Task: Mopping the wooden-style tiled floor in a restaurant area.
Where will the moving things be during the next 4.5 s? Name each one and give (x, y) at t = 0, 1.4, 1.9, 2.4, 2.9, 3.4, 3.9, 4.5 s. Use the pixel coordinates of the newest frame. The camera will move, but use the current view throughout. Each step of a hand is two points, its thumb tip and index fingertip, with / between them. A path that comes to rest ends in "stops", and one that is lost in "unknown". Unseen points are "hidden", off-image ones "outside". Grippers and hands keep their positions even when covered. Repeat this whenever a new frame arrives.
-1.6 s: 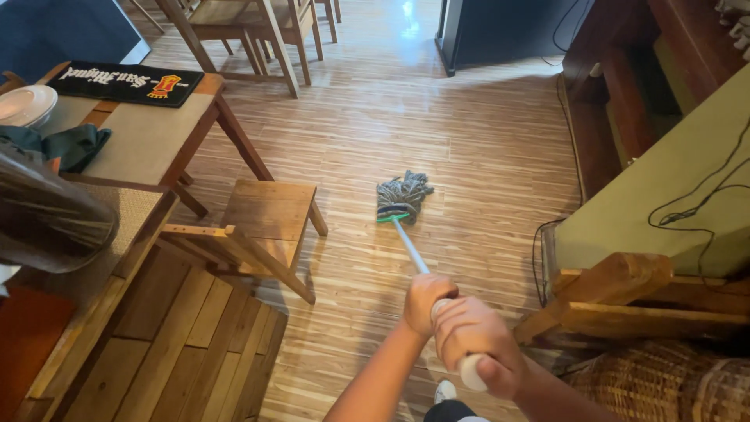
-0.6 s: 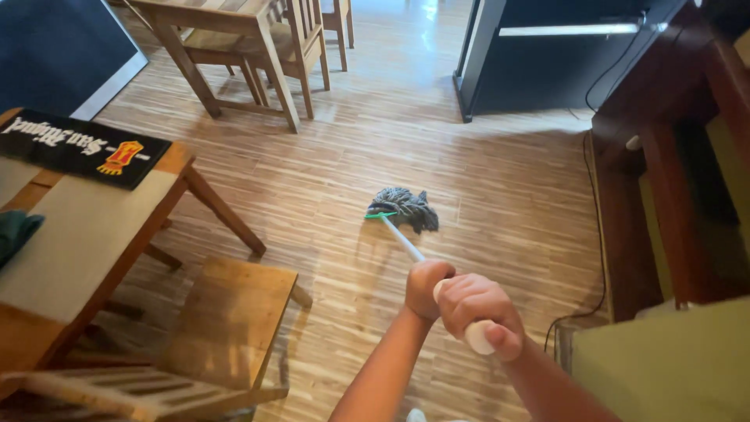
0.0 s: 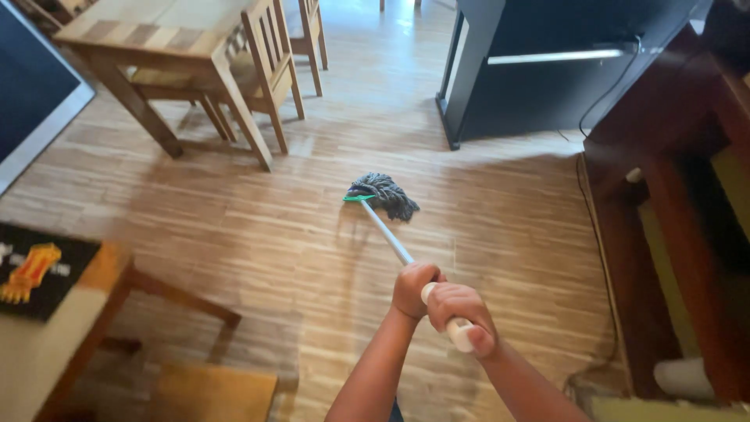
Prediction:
grey string mop with long handle: (384, 230) (494, 318) outside outside outside outside (326, 244) (288, 163)
left hand: (446, 277)/(434, 281) (563, 370)/(551, 351) outside outside outside outside (390, 292)/(375, 297) (326, 223)/(323, 221)
right hand: (475, 331)/(448, 330) outside unknown

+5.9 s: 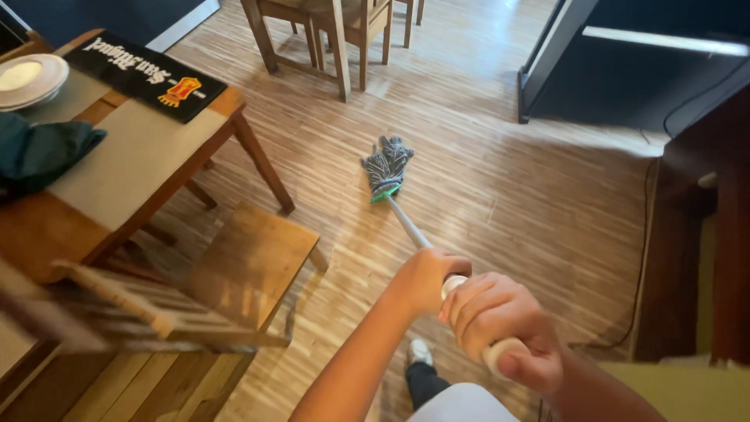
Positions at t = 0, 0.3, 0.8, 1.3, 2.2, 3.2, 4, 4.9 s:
grey string mop with long handle: (405, 220) (358, 376) outside (294, 269) (296, 47) (277, 7) (331, 8) (392, 31)
left hand: (472, 301)/(464, 278) outside outside (383, 338)/(366, 324) (342, 88)/(331, 97) (317, 62)/(309, 63) (386, 56)/(377, 59) (444, 97)/(431, 96)
right hand: (505, 367)/(486, 358) outside outside outside (324, 31)/(319, 58) (291, 22)/(293, 42) outside/(371, 33) (449, 11)/(436, 51)

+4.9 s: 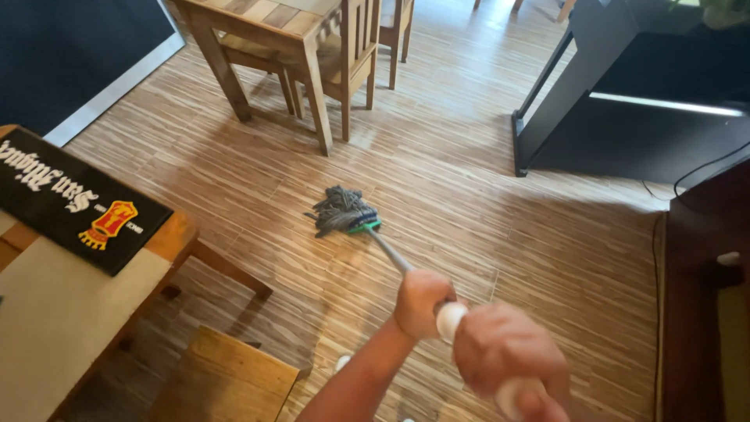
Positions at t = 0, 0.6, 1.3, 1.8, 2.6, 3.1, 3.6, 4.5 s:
grey string mop with long handle: (389, 250) (339, 190) (400, 233) (413, 286) (366, 189) (383, 221) (404, 279) (391, 195)
left hand: (469, 308)/(448, 303) (368, 250)/(356, 250) (474, 280)/(458, 279) (492, 354)/(472, 348) (394, 234)/(389, 229) (457, 256)/(446, 252) (498, 355)/(478, 345) (410, 257)/(408, 246)
right hand: (533, 401)/(487, 388) (331, 288)/(334, 290) (506, 323)/(479, 332) outside (385, 265)/(380, 265) (474, 291)/(458, 301) outside (405, 292)/(405, 293)

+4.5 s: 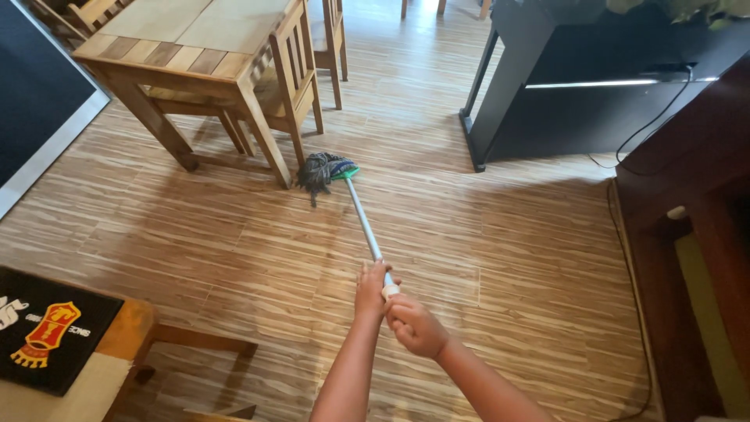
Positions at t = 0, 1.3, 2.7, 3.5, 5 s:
grey string mop with long handle: (363, 219) (436, 271) (482, 333) (467, 236) (459, 201)
left hand: (394, 278)/(391, 267) (505, 344)/(493, 335) outside (503, 293)/(485, 286) (488, 227)/(481, 217)
right hand: (398, 325)/(398, 326) outside outside (536, 338)/(548, 347) (542, 238)/(523, 257)

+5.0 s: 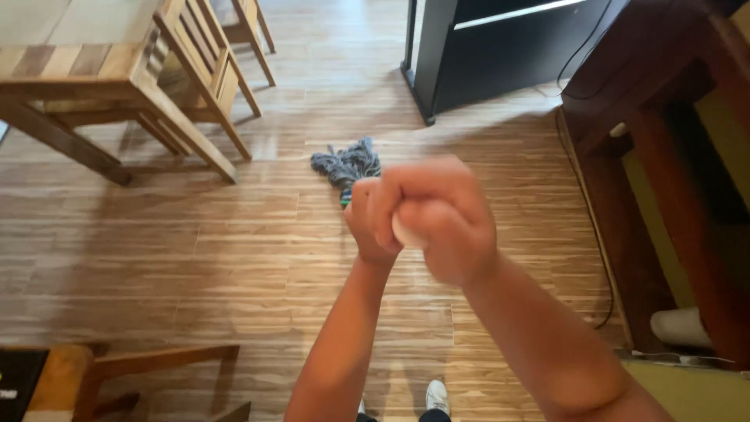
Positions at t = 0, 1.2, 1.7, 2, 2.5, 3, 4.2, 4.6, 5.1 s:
grey string mop with long handle: (349, 188) (364, 188) (347, 268) (360, 272) (360, 198) (399, 192) (491, 238) (456, 172) (468, 188)
left hand: (404, 202)/(394, 193) (433, 208)/(426, 195) (434, 248)/(421, 220) (424, 308)/(417, 282) (376, 246)/(378, 234) (435, 243)/(426, 208) (558, 290)/(541, 289) (459, 240)/(448, 209) (493, 253)/(486, 209)
right hand: (408, 226)/(400, 248) (424, 230)/(423, 255) (425, 273)/(415, 292) (400, 418)/(398, 393) (360, 278)/(362, 277) (441, 235)/(435, 243) outside/(670, 420) (474, 244)/(469, 249) (508, 245)/(495, 247)

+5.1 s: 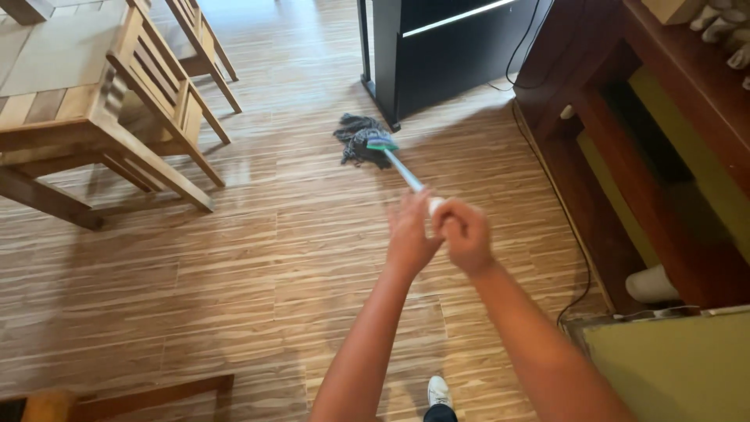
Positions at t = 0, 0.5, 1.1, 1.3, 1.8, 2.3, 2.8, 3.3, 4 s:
grey string mop with long handle: (404, 171) (424, 285) (379, 250) (375, 229) (395, 198) (434, 205) (439, 315) (425, 246) (442, 181)
left hand: (443, 231)/(431, 191) (543, 359)/(529, 324) (441, 324)/(430, 306) (386, 271)/(384, 277) (389, 282)/(384, 247) (444, 256)/(426, 213) (511, 357)/(509, 337) (452, 283)/(438, 286) (416, 267)/(398, 228)
right hand: (449, 218)/(437, 222) outside (381, 413)/(406, 401) (317, 362)/(327, 354) (373, 288)/(375, 286) (497, 235)/(481, 231) outside unknown

